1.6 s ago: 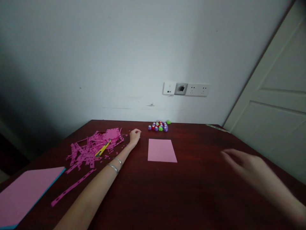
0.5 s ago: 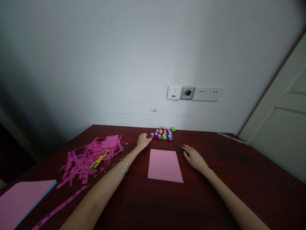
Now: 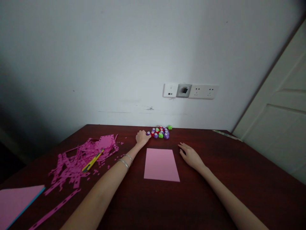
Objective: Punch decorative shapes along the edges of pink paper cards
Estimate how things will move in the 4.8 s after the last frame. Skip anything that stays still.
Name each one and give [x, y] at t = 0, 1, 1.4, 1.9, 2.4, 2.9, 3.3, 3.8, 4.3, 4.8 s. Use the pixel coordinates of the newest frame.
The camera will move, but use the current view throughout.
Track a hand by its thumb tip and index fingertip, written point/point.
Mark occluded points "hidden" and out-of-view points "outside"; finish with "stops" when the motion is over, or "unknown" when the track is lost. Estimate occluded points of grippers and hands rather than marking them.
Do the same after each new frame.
purple craft punch: [148, 134] [155, 141] [158, 148] [164, 153] [179, 149] [178, 149] stops
left hand: [151, 135]/[146, 135] [155, 144]/[155, 142] [157, 151]/[159, 149] [161, 157]/[163, 154] [153, 154]/[153, 150] [153, 158]/[152, 151] [153, 158]/[151, 149] [151, 151]/[154, 147] [153, 147]/[153, 148] [153, 147]/[153, 148]
right hand: [181, 150]/[178, 145] [181, 150]/[178, 145] [180, 149]/[176, 144] [166, 158]/[163, 154] [180, 152]/[179, 148] [180, 152]/[178, 149] [179, 152]/[179, 149] [179, 151]/[178, 148] stops

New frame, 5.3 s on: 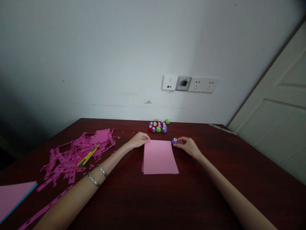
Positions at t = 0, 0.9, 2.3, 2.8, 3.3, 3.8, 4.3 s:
purple craft punch: [174, 141] [173, 142] [170, 145] stops
left hand: [151, 141]/[151, 142] [151, 141]/[151, 142] [150, 143]/[150, 145] [168, 164]/[162, 147] [168, 168]/[162, 148] [168, 168]/[163, 148] [165, 150]/[162, 142]

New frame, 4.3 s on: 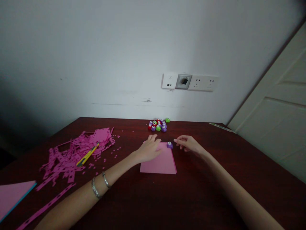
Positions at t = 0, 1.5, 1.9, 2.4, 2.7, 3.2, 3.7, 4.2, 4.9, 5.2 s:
purple craft punch: [170, 145] [170, 145] [170, 146] [169, 145] [170, 145] [170, 144] [176, 143] stops
left hand: [164, 149]/[162, 141] [174, 142]/[165, 147] [173, 141]/[166, 148] [163, 154]/[161, 149] [164, 157]/[161, 149] [165, 157]/[160, 149] [165, 157]/[160, 149] [165, 158]/[160, 150] [149, 128]/[147, 128] [151, 128]/[149, 129]
right hand: [174, 140]/[176, 143] [168, 144]/[174, 148] [167, 144]/[175, 148] [168, 142]/[175, 146] [170, 143]/[172, 140] [171, 146]/[169, 143] [177, 145]/[176, 142] [184, 136]/[183, 138] stops

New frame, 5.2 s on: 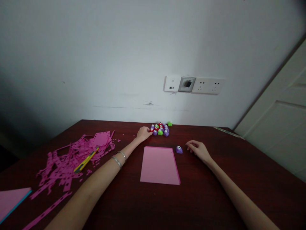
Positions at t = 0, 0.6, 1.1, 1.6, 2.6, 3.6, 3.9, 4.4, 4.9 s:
red craft punch: [152, 132] [150, 131] [156, 129] [160, 143] [170, 151] [180, 154] [180, 155] [179, 155] [179, 149]
left hand: [152, 133]/[151, 133] [151, 132]/[149, 134] [155, 133]/[155, 132] [158, 146]/[159, 144] [163, 153]/[166, 148] [153, 154]/[152, 148] [152, 154]/[151, 148] [152, 155]/[150, 147] [152, 147]/[152, 147]
right hand: [187, 144]/[186, 146] [187, 144]/[186, 146] [187, 145]/[186, 146] [184, 144]/[182, 143] [173, 155]/[171, 152] [181, 157]/[181, 156] [181, 157]/[181, 156] [181, 158]/[181, 156] [180, 152]/[180, 150]

